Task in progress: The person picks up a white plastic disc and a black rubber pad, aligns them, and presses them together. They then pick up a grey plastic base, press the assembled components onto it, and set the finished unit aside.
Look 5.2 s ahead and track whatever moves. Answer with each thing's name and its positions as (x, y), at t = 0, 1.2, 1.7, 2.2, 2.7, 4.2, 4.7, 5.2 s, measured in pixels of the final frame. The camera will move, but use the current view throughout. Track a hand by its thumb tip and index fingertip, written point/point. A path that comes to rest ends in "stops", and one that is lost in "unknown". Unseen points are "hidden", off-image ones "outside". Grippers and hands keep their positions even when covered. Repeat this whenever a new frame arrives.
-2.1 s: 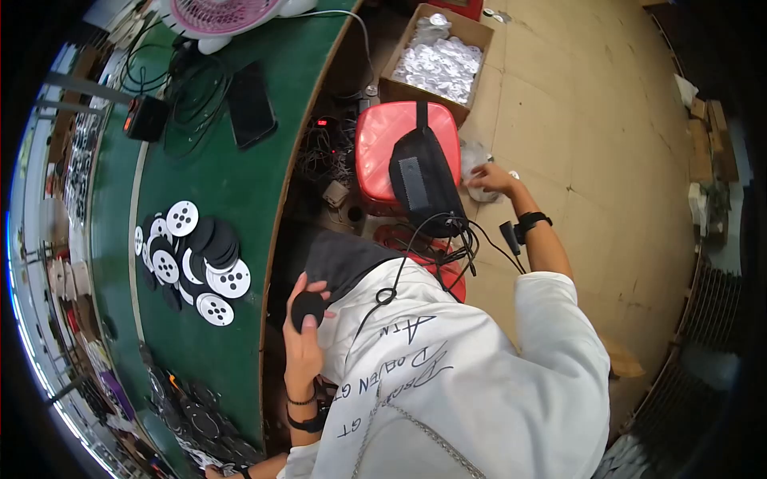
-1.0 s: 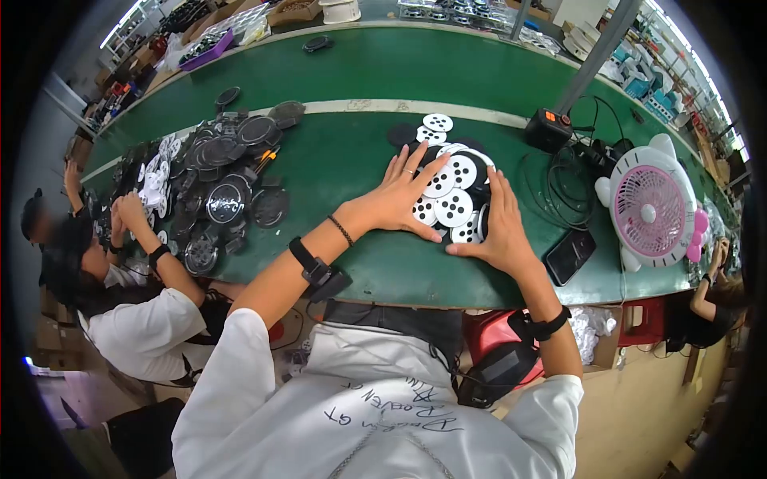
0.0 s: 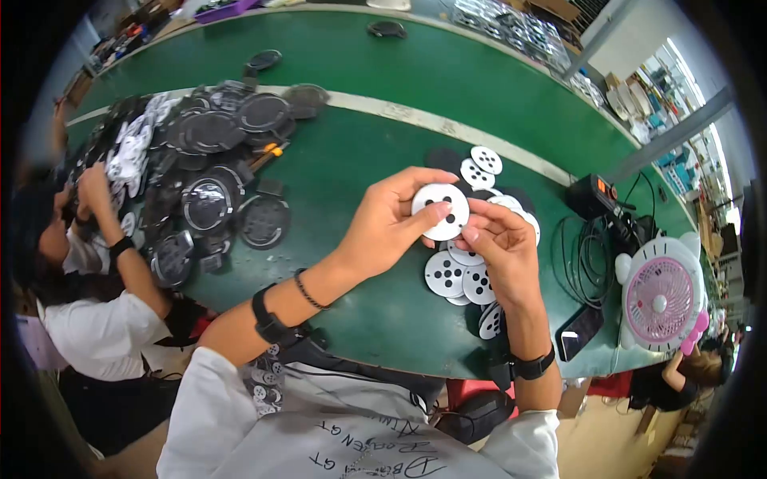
black rubber pad: (440, 212) (452, 209) (447, 217) (477, 217) (484, 198) (487, 219) (461, 249) (459, 246)
white perforated backing disc: (440, 212) (457, 207) (452, 214) (480, 219) (391, 159) (408, 237) stops
grey round plastic base: (264, 222) (264, 222) (264, 222) (264, 222) (264, 222) (393, 163) (454, 208) (464, 224)
left hand: (449, 206)/(453, 178) (432, 224)/(434, 197) (440, 233)/(440, 204) (446, 253)/(446, 234) (369, 156)/(375, 152) (379, 180)/(383, 139) (420, 227)/(421, 191) (420, 231)/(423, 212)
right hand: (467, 232)/(465, 203) (479, 227)/(478, 205) (467, 236)/(475, 211) (461, 239)/(486, 222) (505, 223)/(503, 203) (499, 235)/(511, 201) (479, 256)/(486, 250) (476, 258)/(479, 250)

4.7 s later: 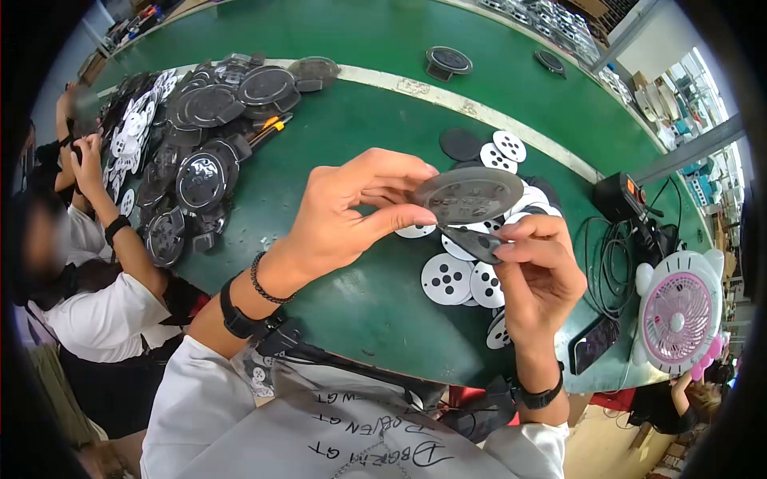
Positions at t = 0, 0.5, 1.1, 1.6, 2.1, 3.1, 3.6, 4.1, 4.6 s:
black rubber pad: (473, 243) (472, 240) (471, 226) (473, 225) (469, 63) (477, 35) stops
white perforated backing disc: (415, 228) (415, 228) (415, 228) (415, 228) (415, 228) (419, 206) (399, 181) stops
grey round plastic base: (469, 194) (480, 213) (473, 209) (475, 217) (469, 68) (476, 38) stops
black rubber pad: hidden hidden hidden hidden (534, 211) (509, 211) (476, 219) (447, 215) (449, 215)
left hand: (426, 214)/(428, 170) (426, 218)/(430, 196) (425, 224)/(423, 203) (437, 232)/(430, 216) (438, 64)/(434, 65) (412, 204)/(406, 193) (470, 225)/(471, 204) (453, 228)/(460, 178) (462, 226)/(466, 177)
right hand: (494, 254)/(503, 248) (491, 256)/(495, 247) (491, 246)/(502, 219) (509, 230)/(541, 213) (564, 198)/(562, 185) (503, 240)/(516, 217) (480, 244)/(478, 228) (467, 238)/(470, 213) (477, 245)/(482, 200)

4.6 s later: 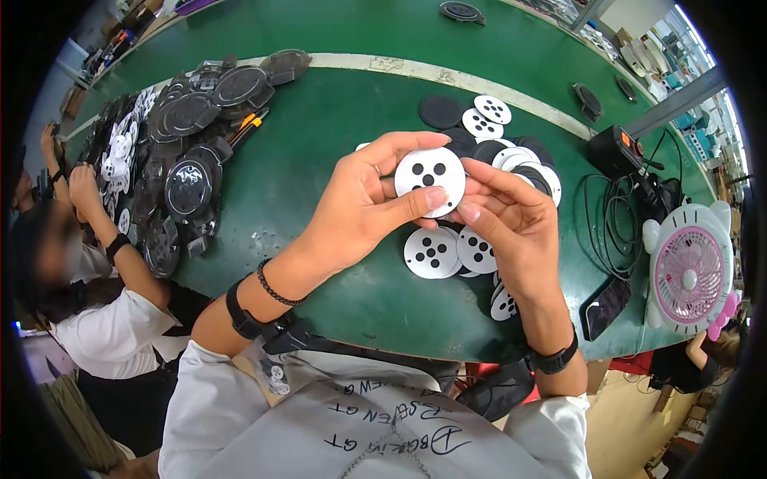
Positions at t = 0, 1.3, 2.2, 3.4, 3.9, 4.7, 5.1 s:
black rubber pad: (430, 182) (448, 195) (487, 236) (481, 196) (471, 187) (485, 156) (464, 4)
white perforated backing disc: (430, 182) (364, 139) (351, 185) stops
grey round plastic base: (189, 188) (189, 188) (310, 146) (480, 181) (469, 175) (482, 154) (463, 7)
left hand: (443, 191)/(443, 142) (349, 128)/(358, 135) (311, 180)/(284, 95) (424, 202)/(424, 181) (420, 206)/(417, 175) (431, 162)/(424, 145) (438, 119)/(427, 66)
right hand: (464, 210)/(464, 163) (497, 213)/(490, 187) (492, 235)/(524, 172) (501, 224)/(506, 210) (498, 213)/(514, 181) (510, 180)/(512, 150) (565, 157)/(560, 146)

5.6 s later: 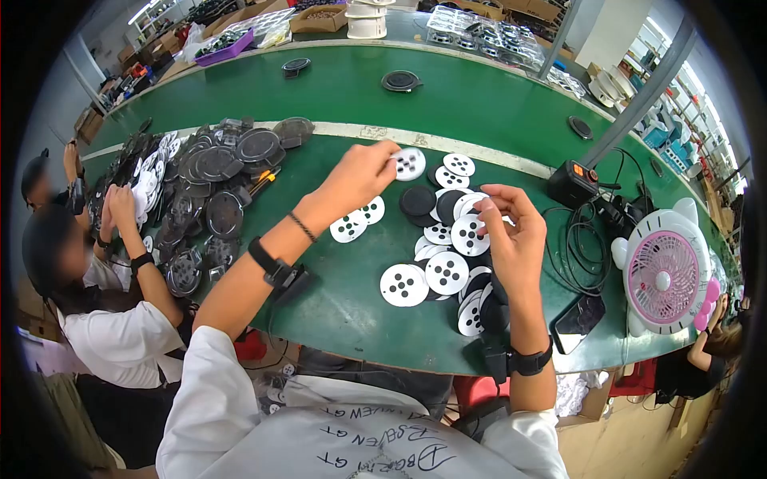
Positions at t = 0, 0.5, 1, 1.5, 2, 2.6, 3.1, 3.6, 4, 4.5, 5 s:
black rubber pad: (407, 164) (400, 230) (391, 232) (418, 229) (410, 222) (424, 234) (422, 239) (418, 242) (388, 214) (377, 206) (378, 198)
white perforated backing disc: (407, 164) (402, 234) (400, 240) (425, 243) (355, 220) (360, 251) stops
grey round plastic base: (224, 214) (224, 214) (224, 214) (224, 214) (224, 214) (225, 214) (278, 203) (365, 176) (394, 198) stops
left hand: (394, 173)/(395, 159) (415, 222)/(429, 202) (410, 233)/(409, 206) (416, 257)/(416, 235) (335, 201)/(333, 197) (242, 231)/(199, 201) (288, 244)/(249, 169) (359, 201)/(362, 133) (372, 221)/(372, 190) (379, 234)/(377, 211) (382, 240)/(379, 219)
right hand: (487, 203)/(485, 191) (437, 238)/(432, 218) (423, 249)/(424, 224) (424, 247)/(448, 221) (456, 235)/(448, 213) (456, 238)/(453, 222) (447, 241)/(458, 213) (456, 250)/(459, 236) (439, 247)/(447, 226) (433, 253)/(438, 247) (433, 256)/(437, 248)

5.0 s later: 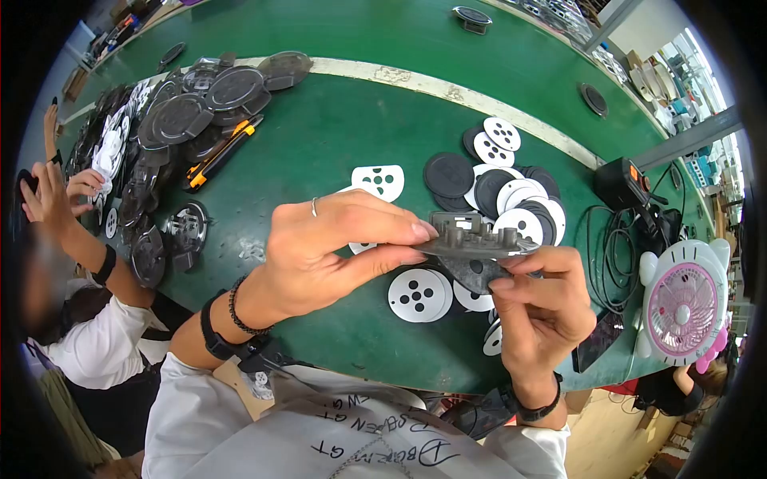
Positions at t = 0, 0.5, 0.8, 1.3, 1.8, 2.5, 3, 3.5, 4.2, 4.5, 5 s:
black rubber pad: (475, 272) (464, 257) (461, 251) (489, 209) (455, 38) (479, 25) stops
grey round plastic base: (475, 245) (472, 244) (475, 242) (460, 263) (429, 21) (551, 60) stops
black rubber pad: hidden hidden hidden hidden hidden hidden (557, 230) (471, 266) (463, 234) (460, 237) (496, 257)
white perforated backing disc: hidden hidden hidden hidden hidden hidden hidden (486, 237) (453, 221) (451, 225) (471, 248)
left hand: (414, 259)/(415, 231) (409, 260)/(411, 234) (414, 265)/(413, 231) (427, 261)/(421, 229) (408, 30)/(408, 42) (420, 193)/(419, 178) (430, 222)/(430, 207) (460, 267)/(472, 245) (466, 254)/(476, 175) (462, 264)/(473, 191) (461, 278)/(477, 246)
right hand: (485, 286)/(499, 285) (491, 271)/(507, 255) (501, 265)/(537, 240) (505, 240)/(514, 244) (513, 240)/(542, 204) (572, 224)/(580, 204) (591, 218)/(596, 205) (483, 298)/(479, 300) (502, 264)/(500, 224) (495, 266)/(496, 225) (485, 278)/(524, 248)

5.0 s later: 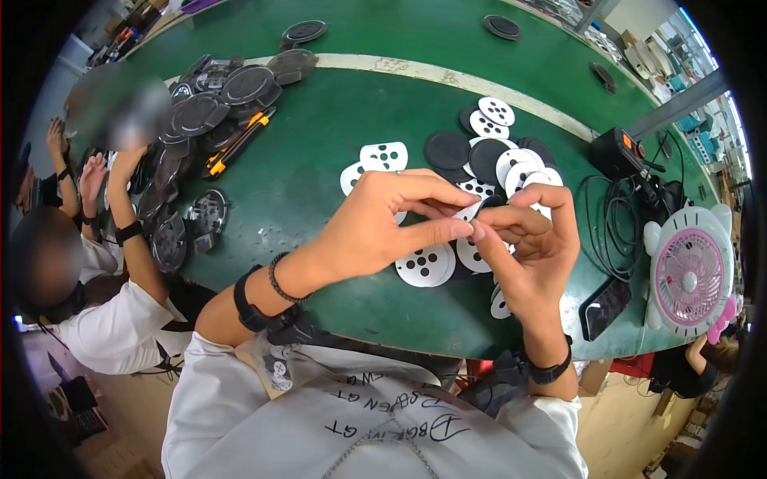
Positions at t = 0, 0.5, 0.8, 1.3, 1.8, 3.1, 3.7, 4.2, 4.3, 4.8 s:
black rubber pad: (489, 207) (471, 214) (459, 221) (471, 195) (510, 213) (482, 227) (490, 237) (471, 212) stops
white perforated backing disc: (471, 212) (475, 201) (462, 196) (353, 144) (329, 166) stops
grey round plastic base: (209, 212) (209, 212) (209, 212) (209, 212) (230, 213) (483, 193) (490, 216) (473, 199) (471, 198) (467, 193)
left hand: (458, 228)/(471, 200) (452, 239)/(455, 206) (435, 230)/(441, 201) (319, 172)/(322, 160) (219, 206)/(203, 188) (416, 208)/(415, 182) (419, 215)/(423, 198) (421, 224)/(409, 193) (421, 223)/(408, 191) (421, 217)/(412, 186)
right hand: (481, 226)/(513, 197) (479, 233)/(508, 207) (469, 244)/(488, 225) (498, 235)/(492, 219) (529, 223)/(543, 202) (502, 237)/(509, 236) (497, 249)/(509, 244) (494, 229)/(515, 202) (499, 227)/(530, 201) (497, 223)/(542, 214)

